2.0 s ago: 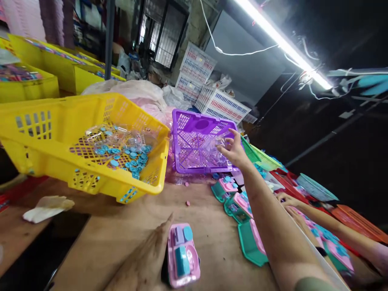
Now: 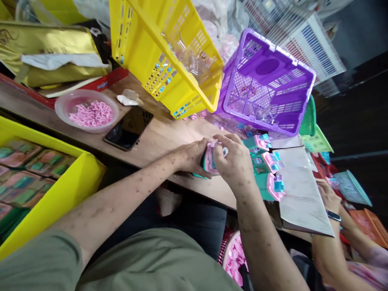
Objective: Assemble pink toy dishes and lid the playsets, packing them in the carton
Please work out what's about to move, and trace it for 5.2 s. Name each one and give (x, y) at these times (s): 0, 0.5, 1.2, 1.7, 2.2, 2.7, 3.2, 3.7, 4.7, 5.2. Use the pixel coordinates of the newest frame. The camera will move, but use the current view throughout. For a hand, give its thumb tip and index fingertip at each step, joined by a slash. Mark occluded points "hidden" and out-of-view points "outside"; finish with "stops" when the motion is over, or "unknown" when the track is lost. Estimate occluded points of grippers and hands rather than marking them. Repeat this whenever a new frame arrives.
pink and teal toy playset: (209, 160) (206, 154) (188, 140) stops
pink and teal toy playset: (270, 187) (270, 187) (216, 171) (217, 177) (219, 176) (218, 171) (220, 168) (223, 168) stops
clear plastic lid: (217, 156) (211, 149) (194, 131) stops
clear plastic lid: hidden hidden hidden hidden (272, 99) (272, 157) (245, 192) (270, 163) (235, 165) (233, 166)
left hand: (210, 176)/(215, 145) (202, 166)/(205, 136) (219, 184)/(230, 152) (201, 166)/(222, 152) (212, 184)/(229, 151) (216, 185)/(227, 152) (218, 187)/(229, 152) (220, 186)/(227, 149) (217, 185)/(224, 153) (218, 185)/(224, 155)
right hand: (217, 144)/(211, 138) (221, 140)/(221, 122) (263, 166)/(263, 149) (265, 103)/(269, 101) (284, 92)/(275, 91) (281, 166)/(283, 148) (239, 185)/(242, 178) (266, 166)/(270, 147) (230, 161)/(228, 147) (230, 160)/(228, 148)

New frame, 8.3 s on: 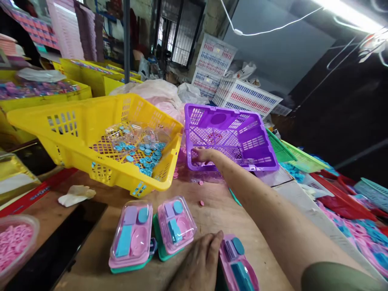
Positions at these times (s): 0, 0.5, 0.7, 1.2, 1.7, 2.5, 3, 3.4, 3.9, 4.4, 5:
pink and teal toy playset: (237, 265) (229, 265) (233, 271) (231, 271) (227, 275) (230, 275) (216, 252) (204, 230) stops
pink and teal toy playset: (243, 194) (243, 194) (243, 194) (243, 194) (243, 194) (243, 194) (243, 194) (245, 195) (247, 259) (262, 281) (264, 286)
clear plastic lid: (195, 156) (233, 201) (241, 272) (237, 281) (232, 280) (235, 278) (222, 249) (207, 224) stops
left hand: (213, 287)/(220, 234) outside/(216, 231) outside/(220, 235) outside/(222, 241) outside/(222, 241) outside/(221, 244) outside/(220, 276) outside outside/(237, 241) outside/(243, 245) outside/(248, 249)
right hand: (188, 155)/(190, 149) (235, 225)/(226, 180) outside/(219, 226) (235, 277)/(217, 237) (230, 276)/(211, 243) (228, 270)/(216, 240) (225, 239)/(224, 207) (235, 191)/(238, 189) (285, 270)/(274, 265) (243, 153)/(241, 153) outside/(257, 250)

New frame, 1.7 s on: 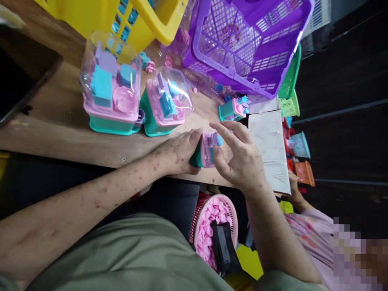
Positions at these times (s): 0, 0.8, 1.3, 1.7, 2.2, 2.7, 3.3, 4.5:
pink and teal toy playset: (206, 150) (208, 152) (202, 136) (194, 121) stops
pink and teal toy playset: (233, 110) (233, 110) (233, 110) (235, 110) (217, 150) (216, 165) (220, 163) (220, 167)
clear plastic lid: (215, 149) (216, 149) (211, 133) (202, 114) stops
left hand: (195, 167)/(207, 133) (194, 167)/(206, 135) (195, 173)/(205, 146) (191, 202)/(195, 189) (199, 170)/(222, 132) (202, 176)/(216, 144) (211, 181)/(223, 143) (209, 184)/(223, 150)
right hand: (213, 147)/(206, 123) (213, 144)/(208, 126) (219, 123)/(221, 105) (233, 99)/(235, 100) (252, 150)/(245, 148) (260, 61)/(256, 63) (250, 158)/(238, 138) (233, 162)/(231, 145)

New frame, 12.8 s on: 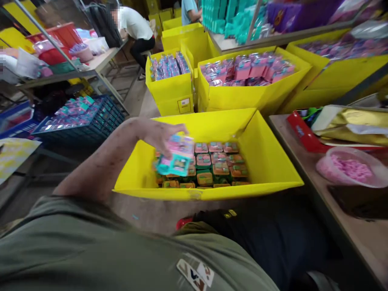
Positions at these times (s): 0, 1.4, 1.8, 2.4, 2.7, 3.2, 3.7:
pink and teal toy playset: hidden hidden (238, 174) (230, 181) (240, 180) (260, 202) (277, 217)
clear plastic lid: hidden hidden (251, 179) (231, 171) (227, 160) (233, 202) (250, 221)

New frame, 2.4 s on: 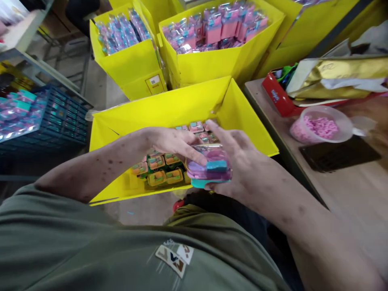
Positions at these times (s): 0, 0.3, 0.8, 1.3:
pink and teal toy playset: (209, 170) (219, 167) (241, 188) (259, 201)
clear plastic lid: (209, 158) (202, 147) (213, 194) (232, 214)
left hand: (208, 165)/(207, 161) (192, 154)/(206, 155) (189, 216)/(226, 170) (209, 225)/(256, 178)
right hand: (211, 177)/(214, 126) (220, 191)/(228, 145) (236, 199)/(253, 154) (260, 205)/(289, 171)

